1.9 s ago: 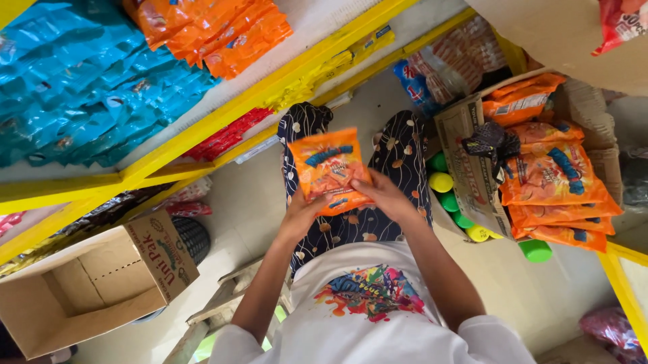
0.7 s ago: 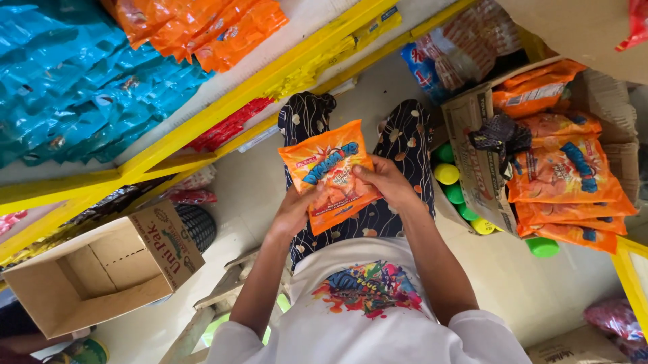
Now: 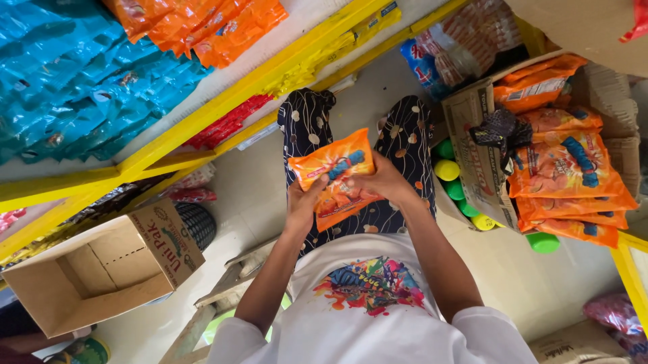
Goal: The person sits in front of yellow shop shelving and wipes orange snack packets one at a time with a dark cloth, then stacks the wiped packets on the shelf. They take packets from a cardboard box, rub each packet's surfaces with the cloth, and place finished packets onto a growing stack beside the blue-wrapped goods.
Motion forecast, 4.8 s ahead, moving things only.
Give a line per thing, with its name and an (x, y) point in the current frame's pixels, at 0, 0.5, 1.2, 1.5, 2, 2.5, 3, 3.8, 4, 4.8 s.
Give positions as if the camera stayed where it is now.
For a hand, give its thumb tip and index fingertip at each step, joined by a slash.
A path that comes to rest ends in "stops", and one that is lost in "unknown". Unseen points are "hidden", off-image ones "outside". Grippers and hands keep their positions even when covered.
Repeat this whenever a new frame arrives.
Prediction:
orange snack packet: (336, 179) (341, 184) (334, 168) (334, 159) (330, 162) (312, 150) (87, 4) outside outside outside
left hand: (323, 177)/(322, 169) (330, 181)/(330, 168) (311, 167)/(318, 158) (326, 185)/(322, 167) (333, 194)/(326, 166) (315, 192)/(303, 149) (189, 82)/(167, 45) (91, 3)/(83, 4) outside/(81, 4) outside
right hand: (348, 182)/(348, 158) (352, 173)/(352, 152) (372, 172)/(367, 165) (366, 168)/(368, 156) (373, 179)/(370, 156) (355, 136)/(360, 109) outside outside outside outside

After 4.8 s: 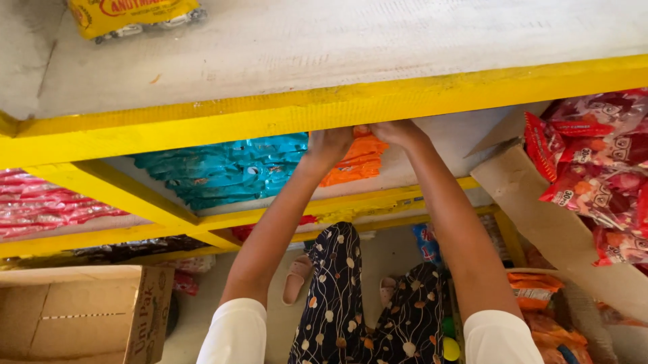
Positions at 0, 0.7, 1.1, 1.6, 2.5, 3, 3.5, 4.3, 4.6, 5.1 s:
orange snack packet: (361, 131) (362, 137) (376, 124) (372, 147) stops
dark patterned cloth: (522, 323) (522, 323) (522, 323) (509, 324) (423, 296) (488, 341) outside outside outside (449, 350)
orange snack packet: (555, 350) (555, 350) (555, 350) (555, 350) (555, 350) (555, 350) (555, 350) outside (621, 363) (432, 319)
left hand: (348, 124)/(351, 115) (347, 122)/(346, 111) (353, 114)/(346, 113) (404, 235)/(409, 221) (442, 295)/(430, 284) (433, 331)/(432, 322) (396, 313)/(396, 308) (396, 311)/(396, 306) (401, 316)/(401, 309) (413, 276)/(433, 283)
right hand: (363, 123)/(362, 124) (372, 122)/(374, 110) (444, 211)/(452, 198) (509, 326)/(537, 329) (480, 318)/(464, 311) (522, 340)/(518, 348) outside outside outside (469, 326)/(469, 309)

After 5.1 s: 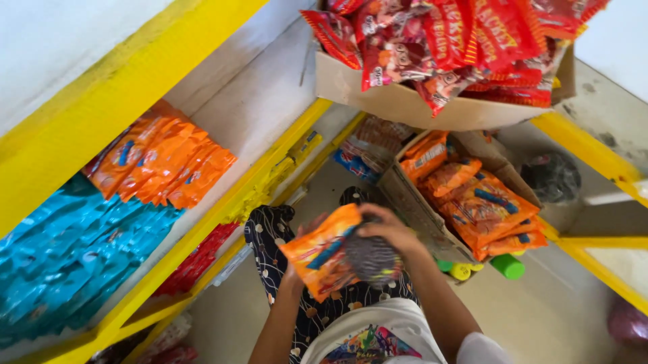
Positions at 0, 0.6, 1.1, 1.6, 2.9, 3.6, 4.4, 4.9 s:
dark patterned cloth: (372, 256) (337, 209) (308, 231) (307, 234) (307, 225) (297, 289) (268, 242) (308, 225)
orange snack packet: (326, 252) (315, 247) (305, 249) (313, 243) (314, 267) (315, 252) (312, 266) (317, 266)
left hand: (300, 225)/(324, 215) (286, 244)/(309, 231) (279, 244)/(303, 227) (280, 239)/(309, 224) (274, 259)/(301, 241) (273, 262)/(318, 247) (279, 257)/(311, 234) (279, 256)/(318, 238)
right hand: (362, 232)/(357, 215) (340, 226)/(340, 205) (308, 253)/(305, 228) (304, 255)/(294, 237) (318, 230)/(306, 214) (298, 335)/(262, 308) (290, 237)/(286, 217) (321, 217)/(320, 206)

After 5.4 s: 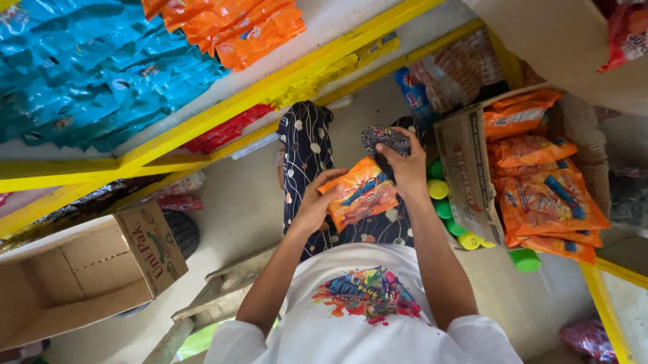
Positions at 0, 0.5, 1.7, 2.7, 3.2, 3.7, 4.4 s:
dark patterned cloth: (386, 144) (382, 162) (372, 157) (335, 172) (332, 173) (334, 174) (372, 132)
orange snack packet: (359, 194) (352, 185) (349, 203) (341, 163) (337, 162) (341, 162) (329, 155)
left hand: (341, 187)/(346, 173) (320, 170)/(343, 167) (308, 170)/(342, 176) (313, 175)/(331, 168) (293, 172)/(325, 165) (293, 173)/(324, 165) (326, 177)/(346, 168)
right hand: (378, 147)/(389, 131) (373, 170)/(387, 152) (361, 164)/(362, 140) (325, 181)/(335, 154) (314, 193)/(316, 168) (323, 193)/(325, 169) (364, 133)/(375, 112)

